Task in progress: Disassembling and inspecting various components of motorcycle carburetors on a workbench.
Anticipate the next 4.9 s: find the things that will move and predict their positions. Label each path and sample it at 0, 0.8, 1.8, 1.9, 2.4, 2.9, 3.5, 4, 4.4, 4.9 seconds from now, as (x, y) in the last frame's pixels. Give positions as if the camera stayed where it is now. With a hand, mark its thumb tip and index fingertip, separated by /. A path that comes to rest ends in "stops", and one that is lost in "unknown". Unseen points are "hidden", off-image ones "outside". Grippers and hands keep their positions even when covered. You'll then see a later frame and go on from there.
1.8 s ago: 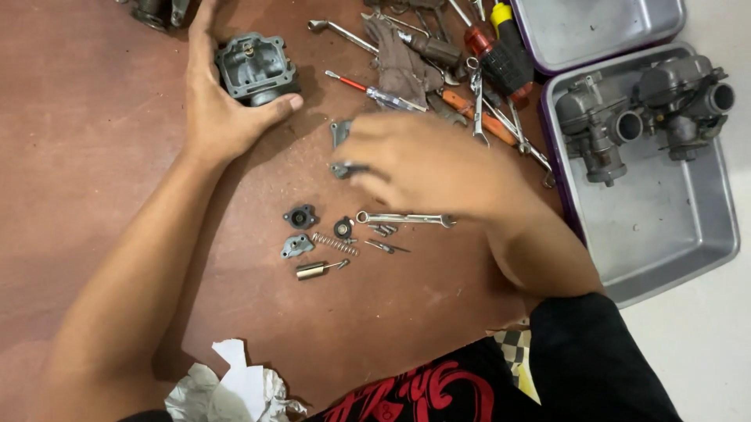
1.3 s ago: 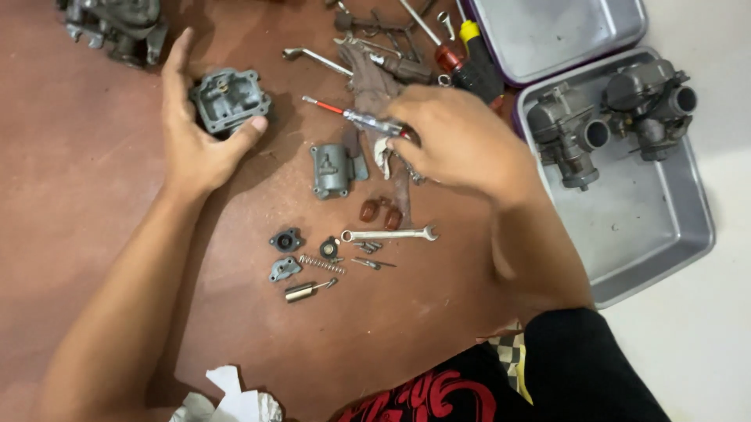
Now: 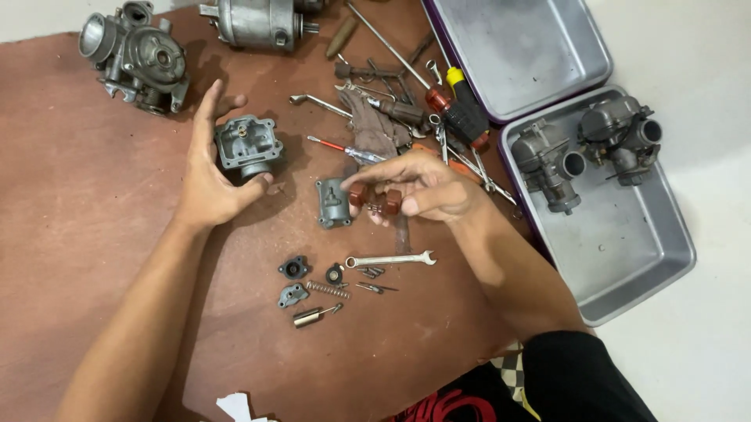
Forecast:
open grey carburetor body: (249, 147) (249, 144) (253, 140) (252, 140) (247, 140) (249, 144) (239, 146) (246, 152) (257, 159) (255, 165)
brown twin carburetor float: (375, 200) (363, 199) (365, 233) (364, 234) hidden hidden hidden (363, 238) stops
tiny metal needle valve: hidden hidden hidden hidden hidden hidden hidden (312, 142) (269, 135) (253, 143)
left hand: (275, 179)/(218, 81) (271, 175)/(220, 86) (276, 174)/(214, 80) (274, 173)/(213, 79) (271, 173)/(214, 82) (276, 179)/(211, 82) (271, 182)/(195, 73) (273, 186)/(203, 79) (272, 198)/(234, 85) (264, 201)/(232, 96)
right hand: (407, 212)/(349, 185) (385, 212)/(352, 175) (382, 236)/(352, 223) (393, 236)/(351, 222) (353, 258)/(349, 255) (348, 268)/(344, 259) (357, 267)/(355, 265) (325, 155)/(321, 147) (285, 134)/(274, 131) (268, 141)/(260, 141)

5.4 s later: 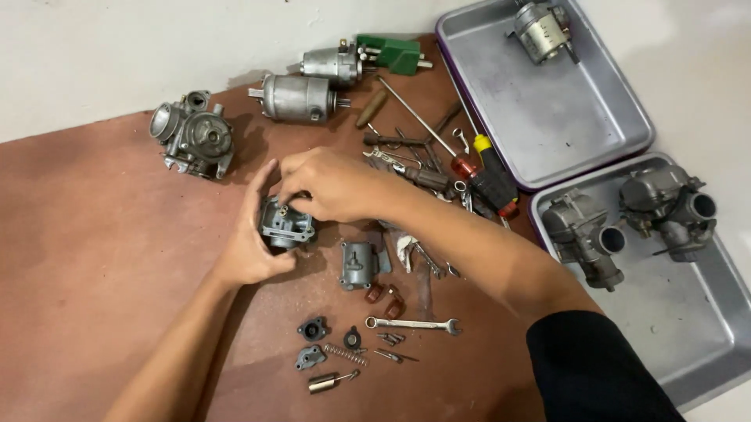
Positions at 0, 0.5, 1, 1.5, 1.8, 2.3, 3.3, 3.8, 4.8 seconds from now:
open grey carburetor body: (286, 224) (284, 220) (283, 221) (282, 221) (282, 217) (279, 217) (280, 210) (279, 211) (280, 223)
brown twin carburetor float: (384, 300) (384, 300) (384, 300) (384, 300) (384, 300) (384, 300) (379, 293) (378, 283) (286, 216)
left hand: (295, 256)/(271, 162) (297, 254)/(268, 157) (294, 254)/(267, 158) (295, 253)/(269, 158) (290, 250)/(264, 157) (290, 248)/(258, 154) (294, 240)/(266, 151) (297, 244)/(255, 147) (290, 243)/(245, 147)
right hand: (294, 202)/(285, 206) (296, 203)/(283, 204) (293, 201)/(282, 198) (295, 192)/(280, 194) (305, 193)/(286, 201) (318, 197)/(283, 196) (404, 290)/(364, 276) (391, 288)/(355, 263) (305, 222)/(270, 195)

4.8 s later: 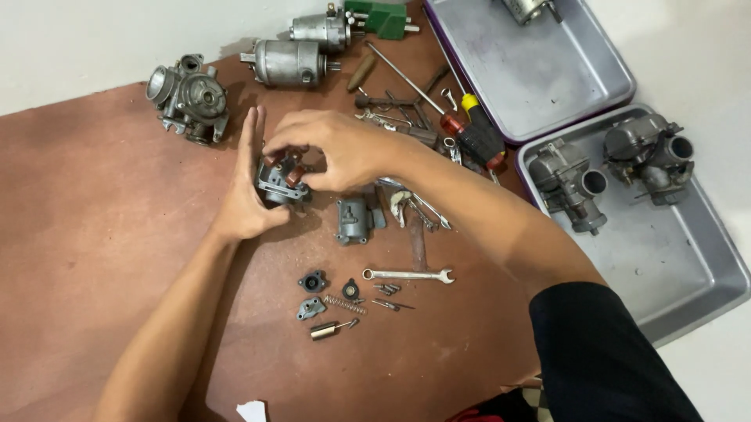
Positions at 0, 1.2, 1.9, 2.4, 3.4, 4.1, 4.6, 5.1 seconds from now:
red and clear tester screwdriver: (404, 177) (404, 177) (404, 177) (404, 177) (404, 177) (404, 177) (404, 177) (388, 171)
left hand: (293, 205)/(248, 109) (285, 204)/(250, 105) (286, 204)/(269, 111) (270, 177)/(276, 118) (300, 194)/(292, 135) (299, 189)/(298, 148) (305, 198)/(293, 140) (298, 191)/(295, 150)
right hand: (305, 177)/(272, 149) (312, 186)/(296, 150) (312, 188)/(292, 156) (311, 192)/(291, 161) (313, 193)/(294, 160) (314, 189)/(295, 161) stops

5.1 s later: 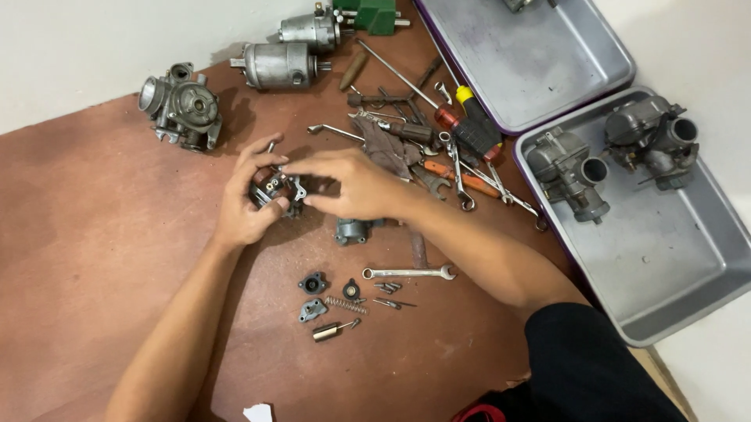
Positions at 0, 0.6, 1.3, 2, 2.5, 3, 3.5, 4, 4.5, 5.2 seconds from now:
brown twin carburetor float: (271, 185) (271, 179) (273, 181) (275, 190) (278, 188) (278, 190) (276, 196) stops
red and clear tester screwdriver: (383, 176) (365, 170) (394, 162) (391, 173) (391, 173) (391, 173) (391, 173) hidden hidden hidden
thin metal float pin: hidden hidden hidden hidden hidden hidden hidden (288, 167) (279, 171) (272, 173)
left hand: (294, 201)/(288, 159) (290, 201)/(286, 157) (291, 201)/(287, 158) (285, 213)/(290, 170) (291, 210)/(293, 167) (291, 213)/(292, 168) (296, 218)/(291, 168) (292, 224)/(282, 164) (296, 225)/(277, 157) (293, 227)/(274, 154)
right hand: (310, 196)/(285, 168) (382, 184)/(386, 173) (420, 183)/(424, 168) (411, 249)/(415, 241) (390, 302)/(392, 300) (385, 324)/(374, 301) (347, 227)/(336, 220) (293, 167)/(287, 149) (284, 170)/(276, 155) (277, 176)/(270, 159)

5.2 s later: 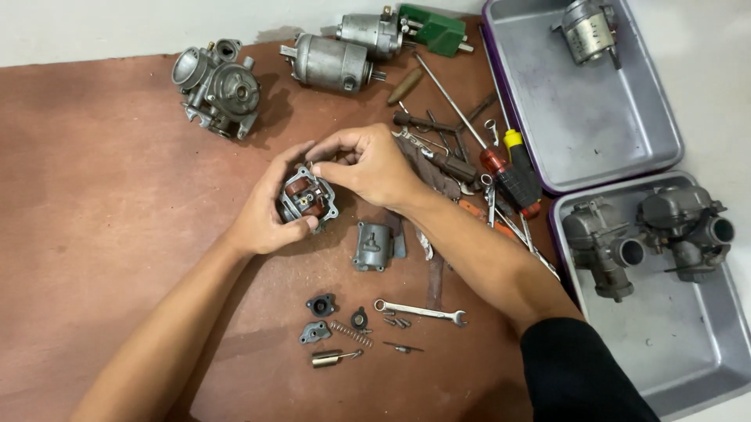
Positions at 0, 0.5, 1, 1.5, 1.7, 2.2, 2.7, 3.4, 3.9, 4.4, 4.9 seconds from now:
open grey carburetor body: (306, 198) (308, 202) (306, 203) (307, 203) (307, 203) (307, 204) (308, 207) (307, 204) (307, 203) (316, 189) (316, 186)
brown twin carburetor float: (305, 197) (307, 200) (305, 200) (306, 202) (305, 202) (305, 203) (306, 204) (305, 203) (304, 202) (316, 183) (318, 181)
thin metal float pin: (310, 169) (309, 176) (311, 185) (311, 187) (310, 189) hidden hidden (315, 189) (316, 188) (329, 163) (331, 163)
left hand: (318, 228)/(311, 146) (317, 230)/(311, 145) (315, 231)/(309, 144) (315, 229)/(307, 141) (314, 230)/(305, 140) (313, 228)/(304, 140) (311, 230)/(303, 142) (312, 233)/(300, 139) (319, 232)/(301, 135) (337, 225)/(320, 146) (332, 214)/(317, 144)
right hand: (314, 172)/(310, 152) (316, 178)/(302, 162) (318, 185)/(304, 161) (317, 187)/(305, 163) (316, 189)/(302, 166) (324, 177)/(305, 164) (323, 179)/(305, 166) (321, 187)/(306, 167) (323, 187)/(308, 165) (341, 171)/(331, 149) (338, 168)/(330, 148)

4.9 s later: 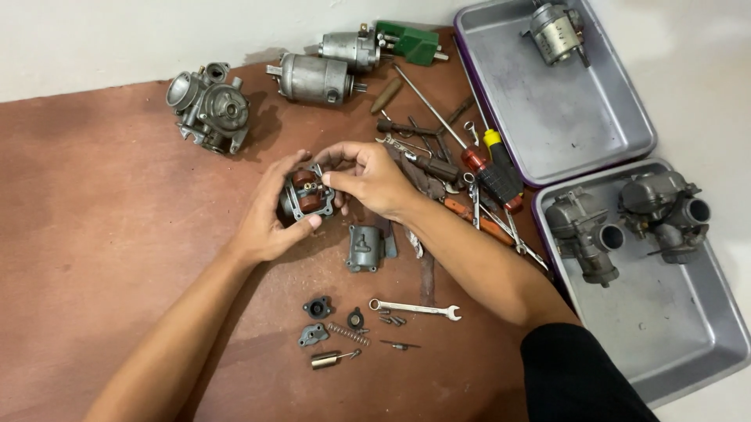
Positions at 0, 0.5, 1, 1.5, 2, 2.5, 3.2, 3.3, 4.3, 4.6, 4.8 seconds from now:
left hand: (322, 221)/(305, 156) (319, 213)/(296, 173) (319, 209)/(298, 169) (320, 211)/(298, 165) (323, 208)/(303, 168) (324, 206)/(304, 167) (324, 211)/(298, 172) (324, 211)/(299, 172) (320, 220)/(294, 168) (316, 215)/(296, 171) (316, 214)/(296, 169)

